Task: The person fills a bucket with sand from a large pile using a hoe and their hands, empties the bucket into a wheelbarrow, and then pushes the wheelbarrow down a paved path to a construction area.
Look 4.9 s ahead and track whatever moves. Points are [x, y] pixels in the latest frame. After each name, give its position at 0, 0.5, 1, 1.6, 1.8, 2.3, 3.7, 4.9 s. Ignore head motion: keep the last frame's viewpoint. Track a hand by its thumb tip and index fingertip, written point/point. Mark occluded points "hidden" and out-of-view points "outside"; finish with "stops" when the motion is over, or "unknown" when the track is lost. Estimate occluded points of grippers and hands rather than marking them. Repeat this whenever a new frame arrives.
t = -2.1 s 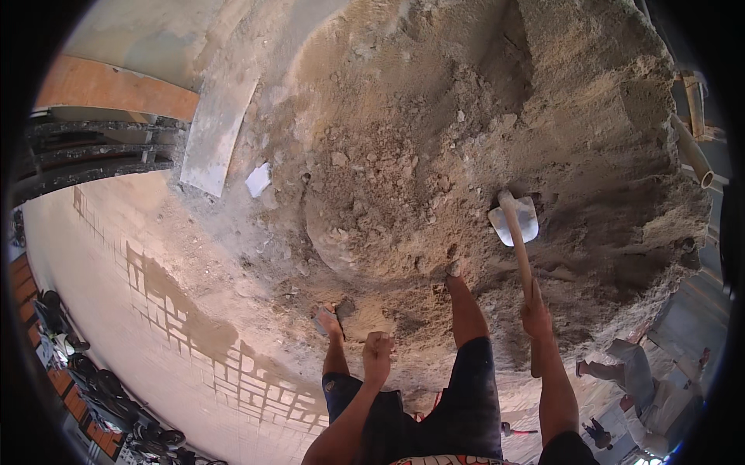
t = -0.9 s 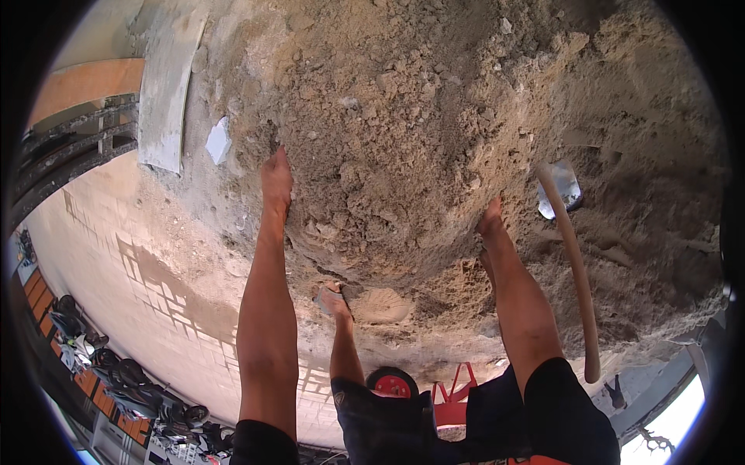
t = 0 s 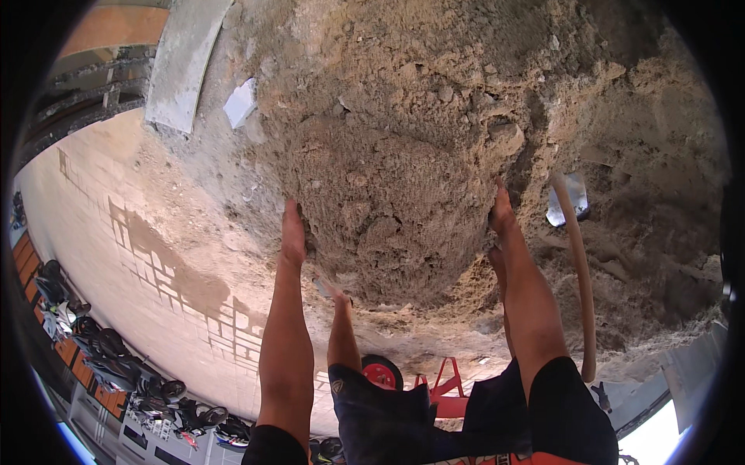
pink scoop-shaped bucket: [390, 212] [392, 244] outside outside outside [397, 424] [402, 415] [380, 424]
left hand: [289, 198]/[309, 199] [294, 251]/[310, 255] [254, 416]/[272, 410] outside/[216, 451] outside [446, 444]/[441, 418] [448, 432]/[449, 423] [431, 456]/[431, 448]
right hand: [497, 177]/[493, 184] [497, 217]/[492, 218] [504, 403]/[478, 383] [437, 458]/[417, 442] [427, 456]/[406, 446] [387, 456]/[385, 446] [389, 457]/[392, 453] outside

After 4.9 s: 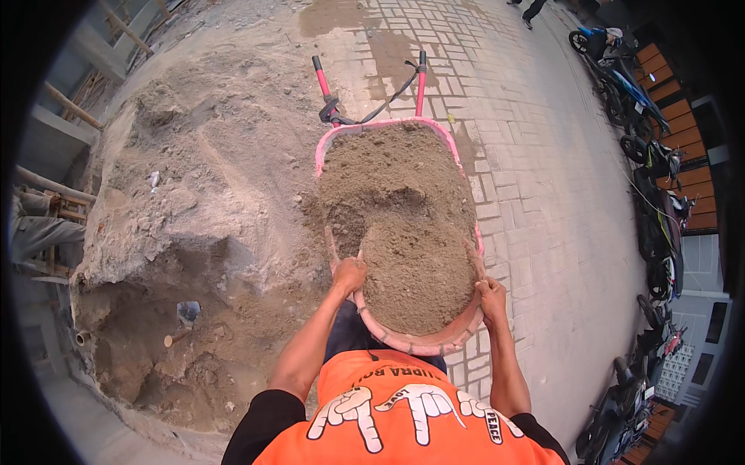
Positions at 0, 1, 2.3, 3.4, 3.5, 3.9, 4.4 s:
pink scoop-shaped bucket: [417, 291] [425, 300] [419, 321] [259, 312] stops
left hand: [364, 265]/[357, 269] [371, 286]/[369, 295] [350, 316]/[354, 320] [296, 389]/[295, 389] [333, 385]/[325, 384] [371, 340]/[359, 337] [411, 318]/[391, 324]
right hand: [480, 288]/[475, 285] [493, 287]/[488, 282] [484, 331]/[478, 328] [362, 352]/[359, 338] [388, 359]/[387, 348] [468, 340]/[468, 342] [546, 298]/[548, 298]

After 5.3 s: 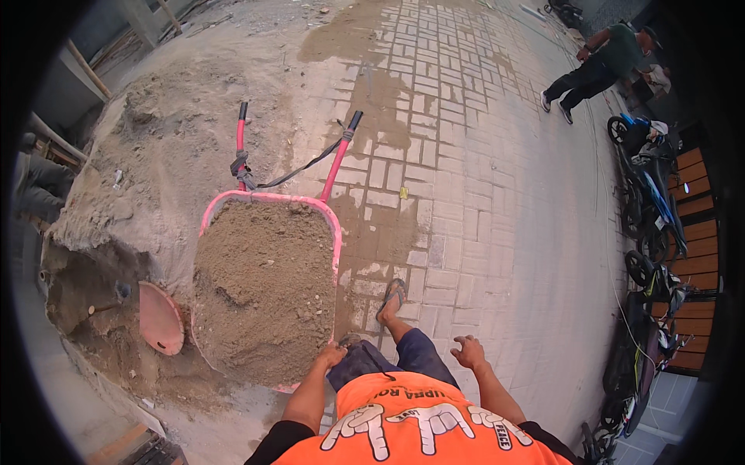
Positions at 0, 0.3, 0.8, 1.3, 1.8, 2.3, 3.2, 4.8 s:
left hand: [346, 349]/[337, 345] [386, 309]/[376, 305] [391, 260]/[382, 269] [402, 144]/[389, 146] [389, 143]/[387, 148] [388, 85]/[384, 105] [369, 114]/[389, 130] [353, 148]/[361, 145]
right hand: [453, 352]/[460, 339] [496, 293]/[498, 277] [467, 255]/[467, 244] [473, 155]/[477, 150] [446, 91]/[434, 92] [381, 59]/[365, 63] [225, 170]/[223, 176] [254, 122]/[252, 119]

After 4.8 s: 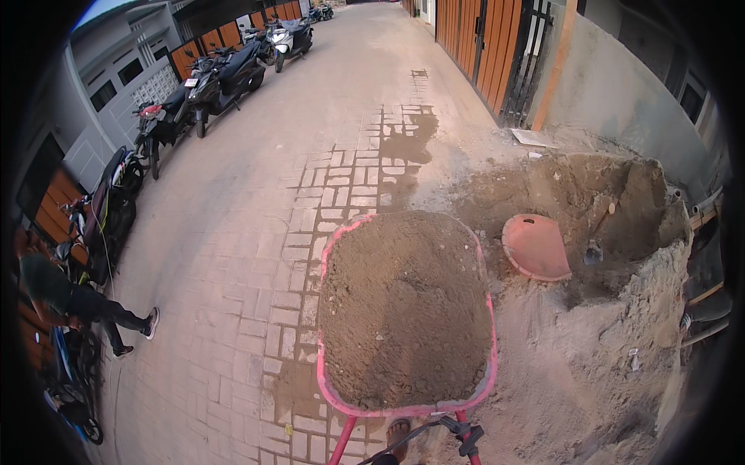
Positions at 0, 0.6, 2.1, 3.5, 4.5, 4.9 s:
pink wheelbarrow: [406, 314] [394, 243] [359, 100] [353, 55] [357, 39] [358, 35]
left hand: outside [352, 422]/[342, 429] [330, 152]/[325, 157] [325, 70]/[322, 71] [336, 47]/[334, 48] [340, 42]/[339, 42]
right hand: outside [496, 409]/[498, 413] [416, 140]/[421, 143] [374, 63]/[376, 64] [370, 42]/[371, 42] [371, 39]/[373, 40]

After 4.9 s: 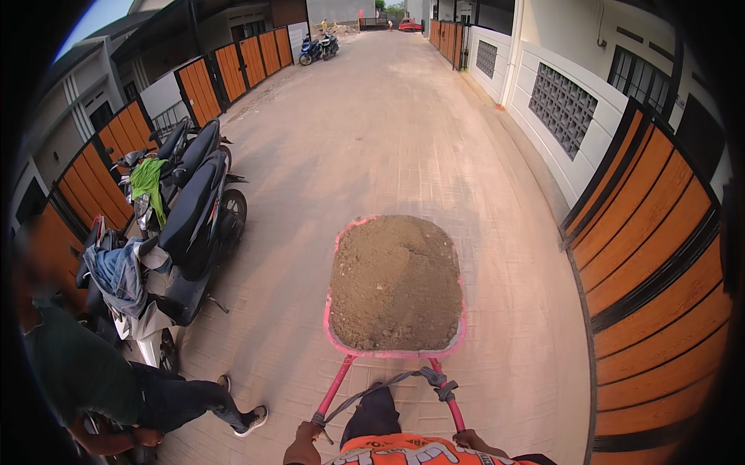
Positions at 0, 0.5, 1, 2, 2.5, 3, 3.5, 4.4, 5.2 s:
pink wheelbarrow: [396, 286] [396, 192] [385, 142] [383, 94] [379, 82] [377, 70] [377, 64] [375, 53] [372, 48]
left hand: [322, 435]/[316, 436] [341, 309]/[334, 312] [351, 214]/[346, 217] unknown
right hand: [449, 439]/[455, 443] [452, 299]/[459, 302] [437, 204]/[441, 207] [410, 115]/[413, 118] [402, 98]/[403, 99] [396, 80]/[398, 81] [392, 72]/[394, 73] [387, 59]/[388, 59] [384, 52]/[384, 52]

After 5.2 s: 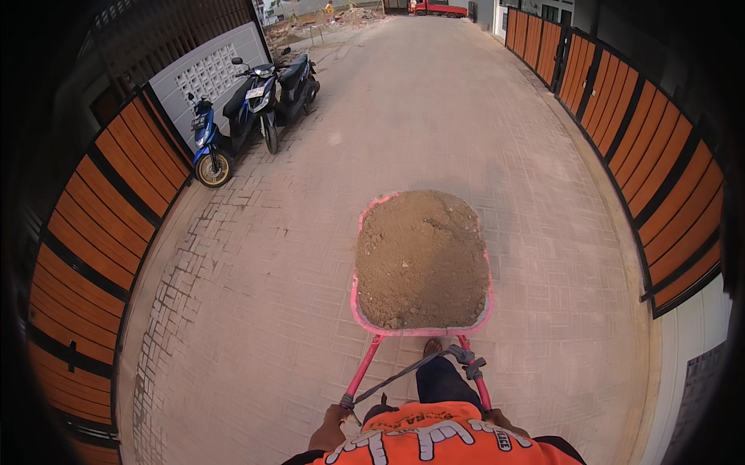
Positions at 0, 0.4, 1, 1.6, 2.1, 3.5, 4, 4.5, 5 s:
pink wheelbarrow: [421, 264] [427, 179] [412, 113] [405, 80] [403, 64] [396, 41] [395, 36] [393, 34] [388, 31]
left hand: [354, 413]/[347, 416] [373, 304]/[367, 307] [374, 177]/[370, 180] [383, 118]/[380, 120] [384, 88]/[381, 90] [386, 53]/[384, 54] [387, 45]/[386, 46] [387, 41]/[386, 42] [387, 37]/[386, 38]
right hand: [483, 419]/[487, 418] [490, 297]/[493, 298] [457, 171]/[461, 173] [440, 107]/[444, 107] [429, 80]/[431, 80] [415, 47]/[417, 48] [414, 42]/[415, 42] [411, 36]/[411, 36] [407, 32]/[408, 32]

